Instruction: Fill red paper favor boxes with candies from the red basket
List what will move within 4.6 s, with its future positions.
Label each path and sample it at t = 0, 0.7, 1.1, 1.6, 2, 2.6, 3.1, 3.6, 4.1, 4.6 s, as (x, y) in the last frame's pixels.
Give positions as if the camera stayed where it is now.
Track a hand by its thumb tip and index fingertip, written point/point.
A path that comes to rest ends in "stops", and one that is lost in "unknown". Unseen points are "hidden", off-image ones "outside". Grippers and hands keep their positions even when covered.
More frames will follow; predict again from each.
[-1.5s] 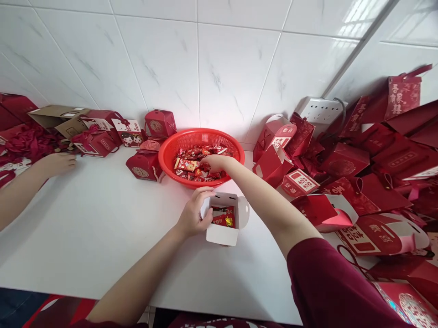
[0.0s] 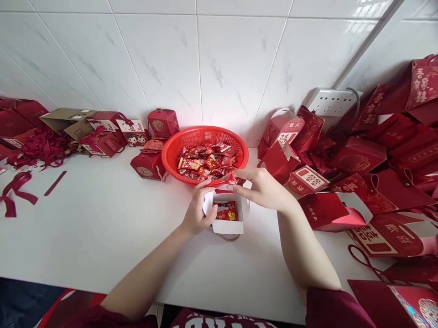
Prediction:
red favor box with gold cord handle: (227, 213) (227, 215) (235, 229) (232, 225) (236, 226) (238, 227) (237, 226) (235, 223) (232, 218) (231, 215)
left hand: (215, 205)/(215, 189) (216, 210)/(215, 196) (218, 227)/(226, 217) (222, 236)/(217, 190) (223, 245)/(218, 201) (222, 237)/(233, 199) (223, 233)/(224, 207) (219, 233)/(233, 201) (221, 240)/(214, 206) (221, 220)/(212, 211)
right hand: (230, 185)/(232, 190) (241, 200)/(231, 192) (249, 223)/(239, 205) (247, 227)/(244, 200) (249, 225)/(247, 198) (246, 234)/(249, 200) (253, 220)/(246, 203) (243, 227)/(253, 196) (242, 224)/(242, 205) (237, 221)/(232, 210)

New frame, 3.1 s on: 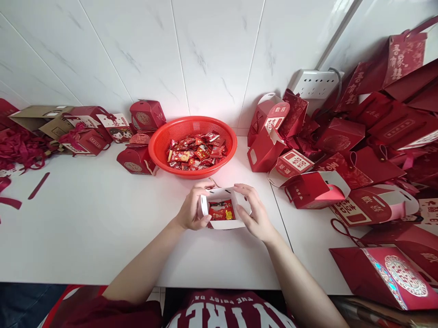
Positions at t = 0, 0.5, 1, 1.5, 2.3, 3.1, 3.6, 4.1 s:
red favor box with gold cord handle: (221, 210) (219, 207) (216, 202) (216, 200) (210, 204) (101, 104) (140, 99) (140, 100)
left hand: (212, 219)/(212, 195) (208, 219)/(220, 188) (210, 225)/(202, 195) (209, 207)/(201, 200) (219, 226)/(212, 194) (121, 137)/(70, 90) (148, 96)/(126, 85) (147, 94)/(124, 75)
right hand: (240, 205)/(233, 189) (231, 212)/(239, 182) (230, 209)/(229, 191) (226, 207)/(220, 198) (223, 215)/(216, 204) (223, 220)/(215, 208) (224, 215)/(216, 206) (224, 214)/(216, 205)

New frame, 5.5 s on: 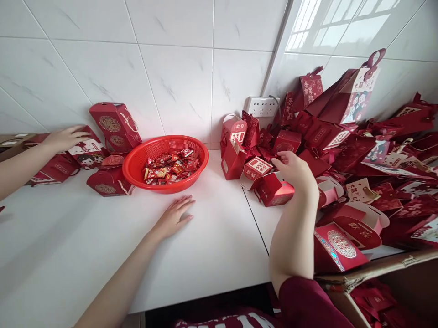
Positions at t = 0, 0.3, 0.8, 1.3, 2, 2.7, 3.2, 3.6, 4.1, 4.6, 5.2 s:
red favor box with red cord handle: (274, 189) (274, 188) (218, 208) (194, 216) (193, 207) (195, 209) (200, 219) (203, 218) (206, 210) stops
left hand: (193, 216)/(197, 202) (194, 215)/(197, 202) (186, 194)/(195, 195) (188, 210)/(189, 209) (176, 209)/(182, 205) (184, 216)/(186, 192) (185, 215)/(188, 198) (187, 216)/(192, 201) (155, 186)/(160, 183) (161, 182)/(165, 170) (204, 191)/(206, 192)
right hand: (274, 161)/(277, 156) (287, 178)/(291, 166) (229, 179)/(221, 174) (194, 220)/(194, 211) (187, 235)/(195, 229) (210, 219)/(206, 230) (203, 210)/(205, 207) (215, 202)/(216, 204) (204, 187)/(199, 187) (217, 179)/(213, 180) (218, 177)/(215, 180)

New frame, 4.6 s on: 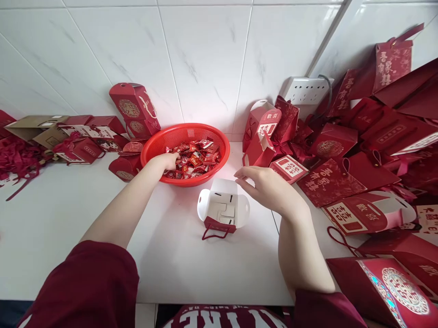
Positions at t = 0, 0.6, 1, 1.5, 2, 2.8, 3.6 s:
red favor box with red cord handle: (222, 209) (222, 209) (222, 209) (207, 216) stops
red candy packet with gold lettering: hidden (222, 187) (206, 216) stops
left hand: (176, 171)/(181, 159) (224, 193)/(225, 193) (207, 205)/(213, 208) (184, 212)/(197, 209) (187, 214)/(201, 212) stops
right hand: (240, 179)/(235, 180) (242, 178)/(237, 179) (234, 178)/(231, 180) (210, 167)/(210, 172) (199, 178)/(198, 173) (186, 173)/(186, 168) (199, 165)/(190, 156)

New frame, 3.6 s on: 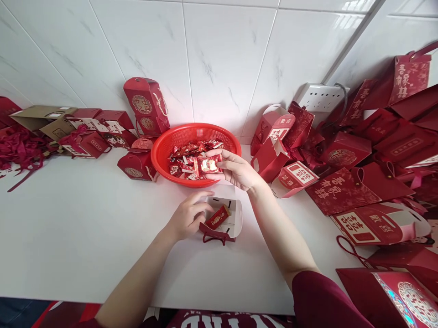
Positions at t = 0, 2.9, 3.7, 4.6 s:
right hand: (217, 166)/(209, 156) (203, 177)/(204, 173) unknown

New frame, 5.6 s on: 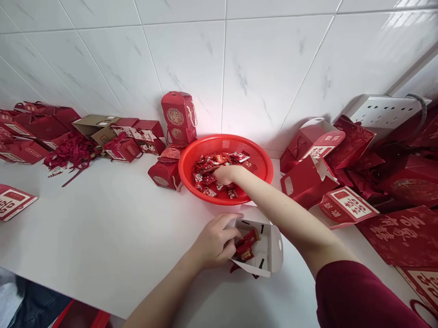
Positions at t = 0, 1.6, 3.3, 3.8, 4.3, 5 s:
red favor box with red cord handle: (253, 246) (249, 248) (261, 255) (263, 262) (260, 253) (259, 252)
left hand: (230, 241)/(243, 242) (225, 238)/(236, 238) (253, 260)/(251, 218) (261, 287)/(269, 236) (260, 275)/(262, 228) (262, 278)/(264, 229)
right hand: (216, 187)/(217, 182) (203, 193)/(202, 191) unknown

